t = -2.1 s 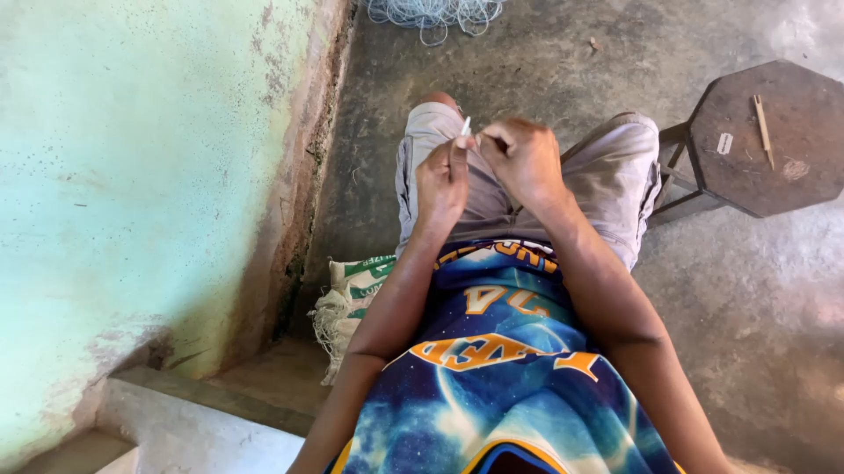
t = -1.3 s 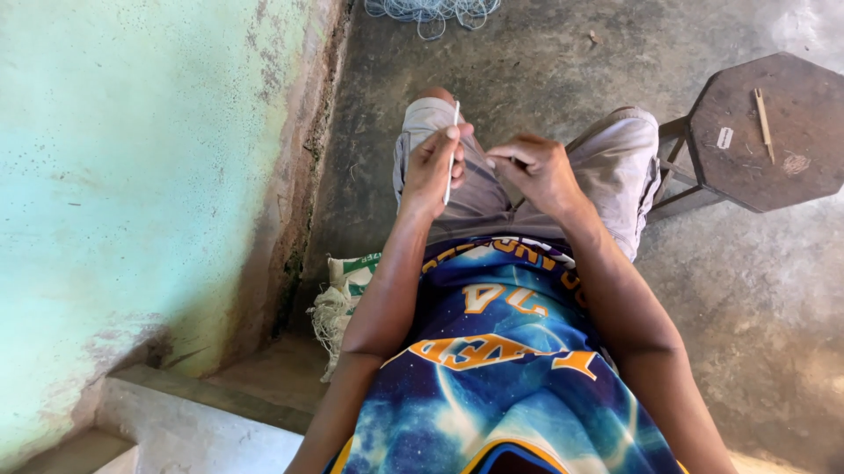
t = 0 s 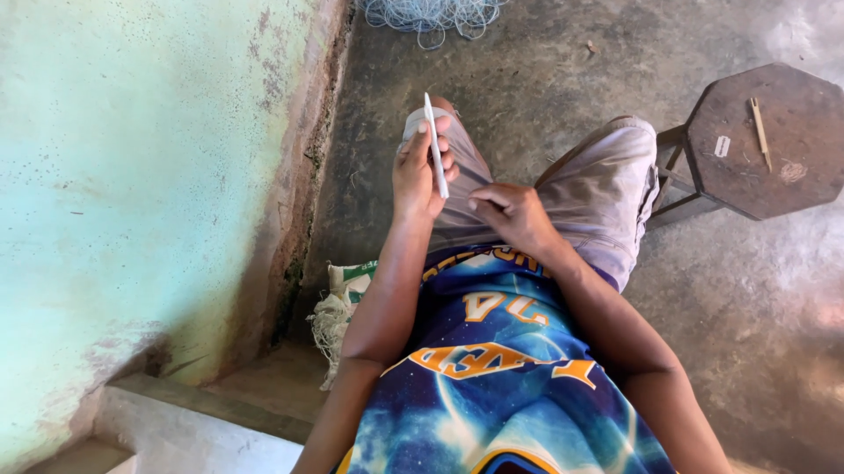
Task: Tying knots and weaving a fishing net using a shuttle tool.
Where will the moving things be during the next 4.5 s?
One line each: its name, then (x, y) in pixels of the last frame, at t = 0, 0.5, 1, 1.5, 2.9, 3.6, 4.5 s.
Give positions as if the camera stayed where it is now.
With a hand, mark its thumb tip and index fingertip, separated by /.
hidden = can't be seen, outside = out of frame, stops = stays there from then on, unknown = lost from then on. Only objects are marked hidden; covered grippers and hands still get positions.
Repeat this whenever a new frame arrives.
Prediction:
white plastic netting shuttle: (435, 145) (467, 165) (462, 135) (438, 145) (436, 143) (469, 145) (435, 147)
left hand: (425, 124)/(448, 121) (462, 144)/(485, 161) (458, 140)/(475, 149) (428, 120)/(454, 120) (422, 119)/(446, 120) (463, 146)/(482, 162) (424, 120)/(449, 119)
right hand: (476, 202)/(466, 199) (478, 134)/(479, 131) (482, 145)/(483, 143) (481, 199)/(471, 194) (469, 207)/(469, 207) (478, 131)/(480, 133) (483, 199)/(474, 194)

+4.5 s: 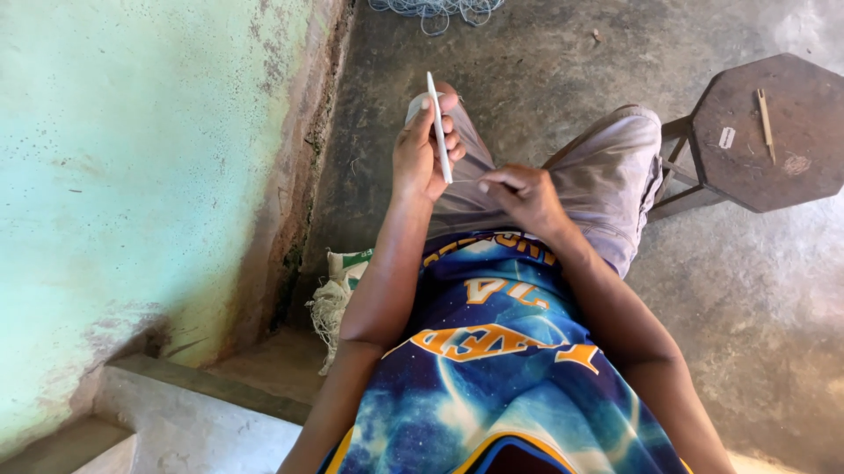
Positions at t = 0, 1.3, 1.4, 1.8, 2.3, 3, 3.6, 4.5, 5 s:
white plastic netting shuttle: (439, 129) (440, 122) (439, 122) (467, 153) (475, 128) (476, 123) (449, 130) (473, 141) (459, 132)
left hand: (429, 101)/(454, 100) (425, 99)/(453, 101) (424, 97)/(451, 100) (467, 128)/(487, 135) (471, 131)/(482, 145) (473, 126)/(482, 134) (442, 112)/(465, 111) (467, 129)/(488, 143) (452, 119)/(473, 124)
right hand: (486, 183)/(478, 177) (472, 192)/(459, 188) (473, 192)/(465, 189) (492, 128)/(491, 122) (483, 123)/(486, 122) (485, 115)/(490, 116) (478, 173)/(467, 164) (481, 117)/(484, 114) (485, 138)/(484, 132)

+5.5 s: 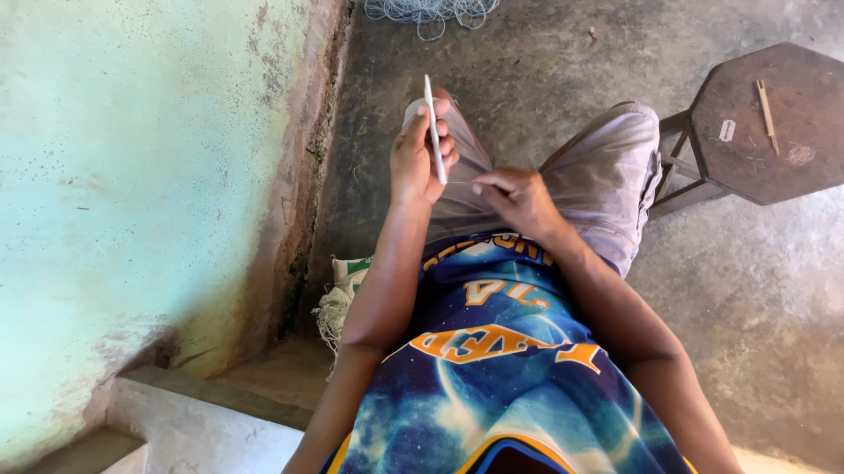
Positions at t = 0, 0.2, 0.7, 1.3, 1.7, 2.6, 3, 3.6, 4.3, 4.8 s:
white plastic netting shuttle: (435, 130) (452, 145) (467, 131) (468, 133) (468, 130) (445, 125) (471, 156) (477, 136) (438, 134) (448, 125)
left hand: (424, 108)/(447, 107) (455, 131)/(467, 129) (461, 138)/(474, 151) (461, 136)/(476, 145) (466, 141)/(467, 137) (448, 122)/(462, 130) (471, 141)/(491, 150) (475, 134)/(487, 162) (424, 113)/(450, 120) (447, 126)/(463, 126)
right hand: (481, 186)/(471, 181) (496, 147)/(489, 138) (475, 125)/(478, 124) (477, 126)/(476, 124) (481, 133)/(486, 135) (494, 152)/(484, 145) (489, 129)/(487, 126) (485, 123)/(491, 125) (472, 180)/(466, 175) (492, 150)/(486, 145)

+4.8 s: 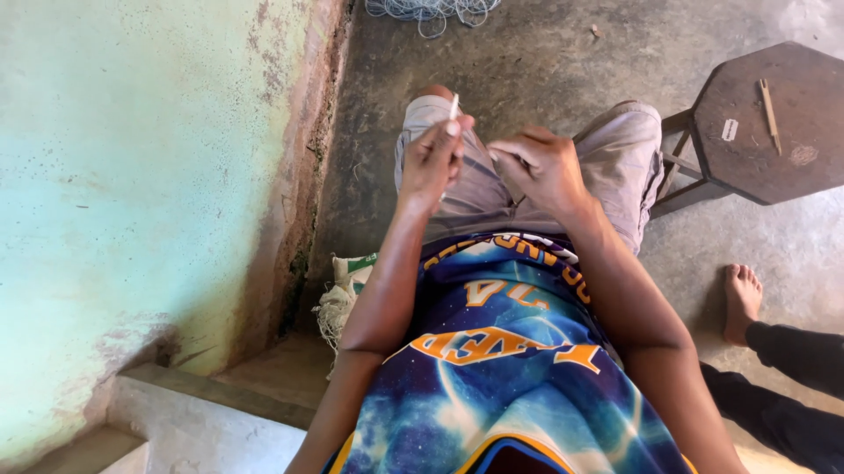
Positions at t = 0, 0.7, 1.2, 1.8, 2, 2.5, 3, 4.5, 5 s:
white plastic netting shuttle: (451, 121) (482, 148) (487, 130) (484, 129) (487, 132) (476, 126) (455, 143) (467, 131) (443, 135)
left hand: (449, 123)/(466, 123) (480, 137)/(500, 156) (484, 131)/(492, 136) (483, 134)/(490, 140) (484, 135)/(493, 140) (474, 132)/(484, 135) (450, 122)/(475, 120) (462, 133)/(478, 165) (436, 118)/(459, 123)
right hand: (495, 147)/(489, 142) (494, 128)/(496, 122) (496, 126)/(496, 124) (499, 123)/(499, 120) (494, 119)/(497, 119) (494, 135)/(498, 132) (482, 175)/(472, 170) (474, 122)/(483, 122) (480, 153)/(480, 145)

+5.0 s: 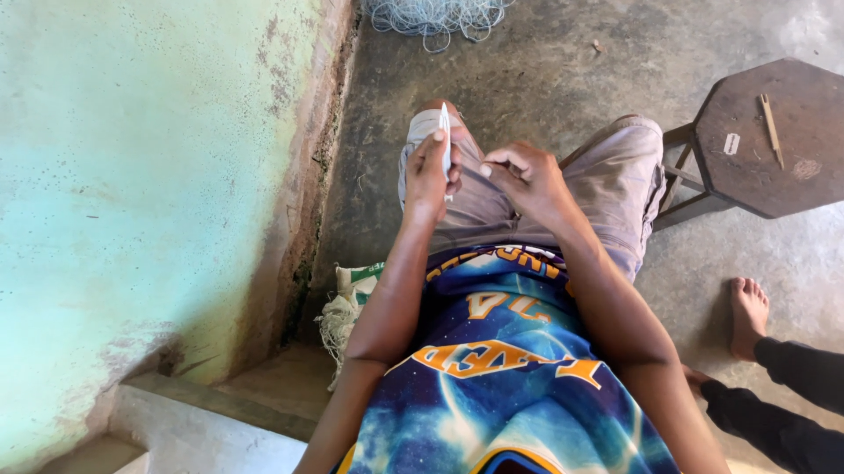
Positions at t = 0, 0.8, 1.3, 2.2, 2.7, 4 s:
white plastic netting shuttle: (446, 149) (428, 109) (460, 90) (492, 97) (478, 143) (441, 164)
small razor blade: (731, 144) (731, 144) (731, 144) (699, 153) (513, 162) (528, 169)
thin nylon thread: (468, 161) (494, 140) hidden hidden hidden hidden
left hand: (439, 132)/(462, 136) (435, 99)/(450, 100) (470, 86)/(482, 89) (507, 93)/(516, 100) (488, 149)/(498, 153) (453, 174)/(458, 175)
right hand: (483, 166)/(482, 159) (527, 169)/(526, 173) (742, 178)/(753, 171) (695, 157)/(705, 161) (510, 173)/(511, 163) (527, 171)/(520, 178)

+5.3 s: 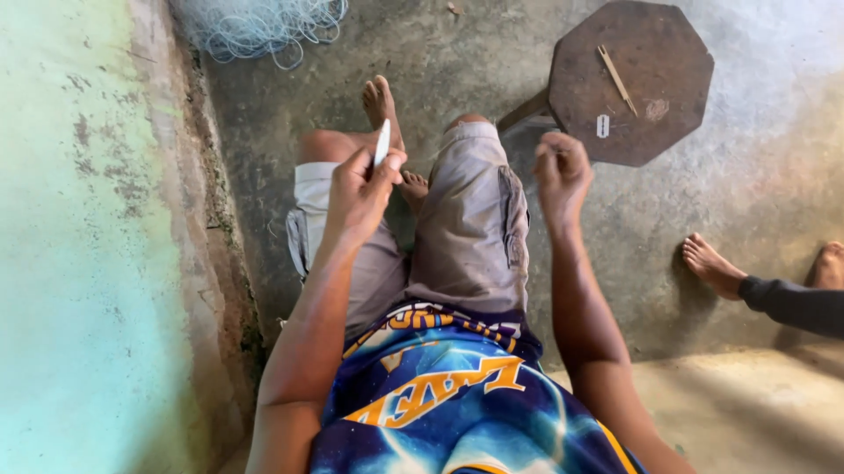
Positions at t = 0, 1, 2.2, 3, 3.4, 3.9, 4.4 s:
white plastic netting shuttle: (381, 147) (335, 205) (295, 182) (319, 145) (351, 144) (326, 124) (405, 61)
left hand: (396, 162)/(401, 161) (342, 211)/(355, 214) (269, 177)/(267, 141) (300, 134)/(306, 127) (328, 125)/(342, 103) (309, 117)/(316, 101) (319, 113)/(320, 94)
right hand: (547, 148)/(547, 140) (346, 179)/(338, 181) (310, 180)/(304, 177) (333, 155)/(331, 151) (359, 146)/(352, 146) (335, 137)/(330, 140) (409, 81)/(414, 98)

